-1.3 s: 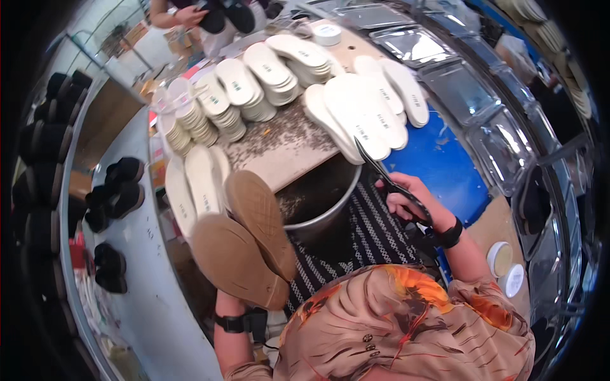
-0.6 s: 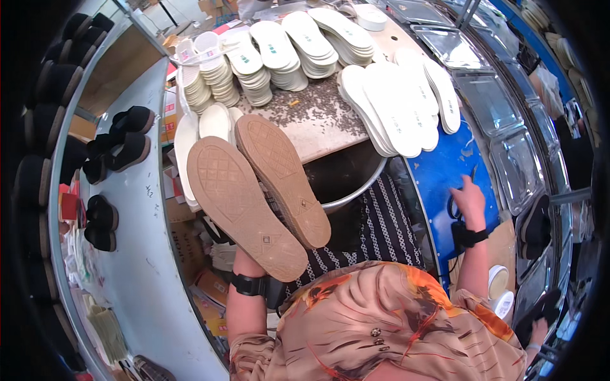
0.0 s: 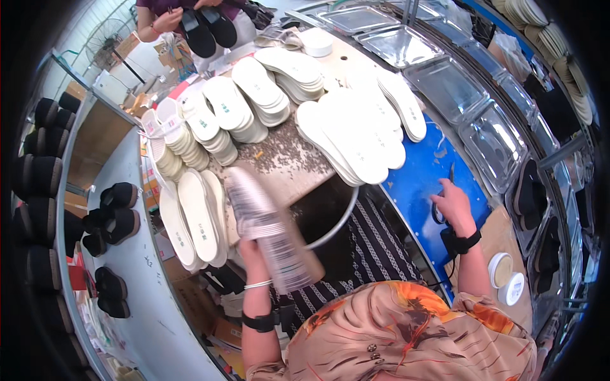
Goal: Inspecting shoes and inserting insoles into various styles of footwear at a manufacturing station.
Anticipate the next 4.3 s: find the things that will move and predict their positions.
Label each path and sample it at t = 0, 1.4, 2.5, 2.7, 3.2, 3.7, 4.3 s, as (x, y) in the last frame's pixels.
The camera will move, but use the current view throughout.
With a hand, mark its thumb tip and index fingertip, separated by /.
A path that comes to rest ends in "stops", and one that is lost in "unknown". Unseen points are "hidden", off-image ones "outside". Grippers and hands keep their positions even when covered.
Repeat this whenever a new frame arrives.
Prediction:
black scissors: (448, 186) (451, 198) stops
pair of plaid shoes: (272, 231) (281, 209) (281, 209) (281, 209) (287, 217) (285, 211) (206, 351)
white insole with pink label: hidden (155, 129) (256, 297) (253, 294) (282, 250) hidden hidden
white insole with pink label: hidden (173, 117) (354, 186) (344, 205) (306, 220) hidden hidden
left hand: (267, 228)/(270, 224) (173, 157)/(168, 155) (249, 289)/(259, 276) (255, 276)/(264, 265) (305, 286)/(295, 272) (304, 249)/(304, 237) (200, 364)/(195, 352)
right hand: (436, 199)/(444, 187) (186, 145)/(188, 139) (403, 153)/(394, 139) (383, 185)/(373, 169) (320, 242)/(315, 236) (320, 237)/(315, 233) (332, 232)/(323, 228)

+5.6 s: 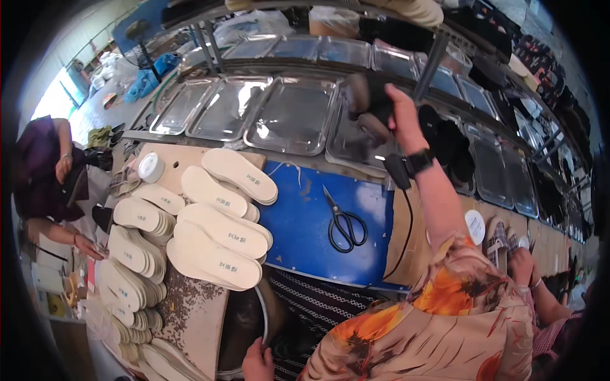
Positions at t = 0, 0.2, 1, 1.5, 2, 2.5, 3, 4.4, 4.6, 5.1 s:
pair of black slip-on shoes: (370, 108) (321, 112) (202, 372) (179, 370) (179, 370) (179, 370) (179, 370) (213, 357) (222, 365) hidden
white insole with green print: hidden hidden (111, 331) (105, 321) (104, 353) outside outside hidden hidden hidden
white insole with green print: hidden hidden (114, 315) (111, 298) (113, 325) outside outside hidden (240, 370) hidden
left hand: (273, 349)/(264, 339) (272, 361)/(263, 351) outside/(215, 380) (137, 321)/(129, 320) (126, 371)/(120, 360) (237, 370)/(204, 371) outside (240, 361)/(239, 361) (234, 358)/(237, 358) unknown
right hand: (387, 90)/(378, 98) (396, 95)/(371, 88) (246, 376)/(226, 367) (148, 307)/(140, 299) (139, 300)/(132, 298) (244, 357)/(217, 345) (255, 378)/(267, 376) (250, 344)/(249, 339) (234, 365)/(229, 360) outside

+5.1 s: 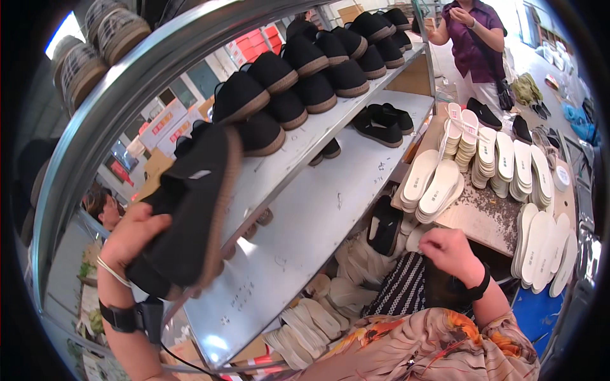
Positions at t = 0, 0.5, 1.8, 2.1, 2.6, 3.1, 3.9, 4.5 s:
pair of black slip-on shoes: (186, 214) (182, 188) hidden hidden hidden hidden hidden hidden
pair of black slip-on shoes: hidden hidden hidden (578, 263) (509, 221) (499, 244) (511, 238) (511, 238)
white insole with green print: hidden hidden hidden hidden hidden (535, 246) (534, 236) (482, 231)
white insole with green print: hidden hidden hidden hidden hidden hidden (542, 247) (542, 231)
left hand: (167, 219)/(163, 231) (203, 133)/(206, 132) (467, 275)/(470, 271) (457, 274)/(462, 268) (463, 231)/(466, 220) (448, 245)/(450, 235) (529, 271)/(530, 263) (446, 259)/(450, 257)
right hand: (425, 245)/(425, 244) (435, 257)/(437, 253) unknown

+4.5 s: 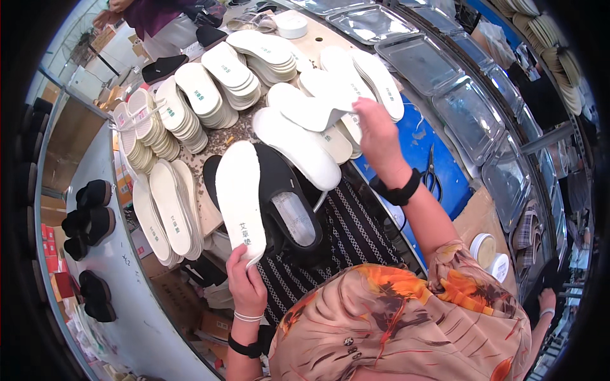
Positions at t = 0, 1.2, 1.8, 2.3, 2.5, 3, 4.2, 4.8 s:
pair of black slip-on shoes: (274, 202) (274, 202) (274, 202) (254, 188) (259, 194) (253, 187) (130, 346) (109, 318)
white insole with green print: (240, 200) (235, 198) (237, 255) (263, 229) (252, 227) hidden hidden hidden
white insole with green print: (310, 107) (269, 178) (337, 230) (292, 222) (291, 224) hidden hidden hidden
left hand: (249, 266)/(249, 260) (254, 211)/(210, 193) (249, 238)/(254, 245) (248, 201)/(247, 207) (245, 219)/(241, 211) (253, 223)/(249, 218) (128, 343)/(127, 344) (98, 314)/(100, 321)
right hand: (363, 114)/(359, 105) (301, 199)/(302, 187) (314, 221)/(323, 227) (276, 203)/(279, 203) (276, 201)/(278, 201) (291, 217)/(294, 217) (254, 245)/(248, 242) (239, 248)/(236, 245)

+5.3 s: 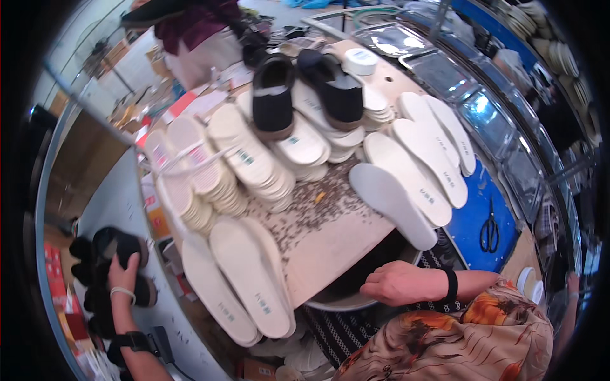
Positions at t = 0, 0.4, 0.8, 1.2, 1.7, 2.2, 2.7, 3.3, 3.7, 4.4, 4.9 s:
white insole with gray underside: (393, 205) (393, 205) (393, 205) (393, 205) (393, 205) (393, 205) (393, 205) (393, 205) (391, 204) (404, 192) (412, 175)
pair of black strap shoes: (126, 262) (108, 218) hidden hidden hidden (113, 223) stops
pair of plaid shoes: (547, 238) (547, 238) (547, 238) (522, 215) (528, 180) (374, 188) (350, 221) (320, 238) (313, 252) (316, 251) (319, 240)
left hand: (130, 255)/(116, 248) (95, 194)/(78, 186) (373, 275)/(376, 245) (390, 276)/(382, 260) (390, 260)/(385, 248) (374, 314)/(366, 303) (340, 337)/(323, 322) (337, 299)/(314, 285) (352, 295)/(336, 281) (342, 321)/(333, 311) (372, 289)/(351, 285)
right hand: (378, 296)/(380, 291) (419, 283)/(418, 280) (458, 281)/(452, 269) (548, 223)/(548, 225) (562, 199)/(557, 193) (472, 259)/(455, 250) (427, 295)/(404, 287) (398, 275)/(400, 246) (421, 252)/(427, 231) (459, 217)/(462, 213) (453, 219)/(449, 219)

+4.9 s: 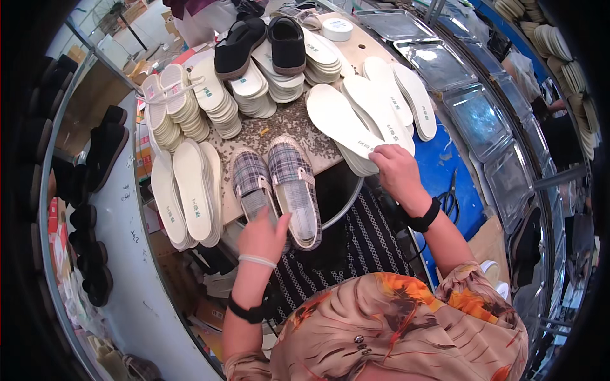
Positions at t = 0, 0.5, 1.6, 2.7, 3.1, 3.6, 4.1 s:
pair of plaid shoes: (276, 190) (265, 201) outside hidden hidden hidden hidden
pair of black slip-on shoes: hidden hidden hidden (518, 217) (511, 201) (497, 152) (275, 198)
left hand: (285, 216)/(270, 212) (297, 260)/(282, 240) outside (334, 236)/(329, 219) (335, 236)/(330, 220) (309, 242)/(305, 225) (237, 244)/(219, 222)
right hand: (380, 165)/(376, 164) (363, 203)/(354, 187) (313, 258)/(293, 248) (525, 223)/(527, 227) (513, 202)/(514, 204) (499, 190)/(493, 176) (294, 210)/(293, 201)

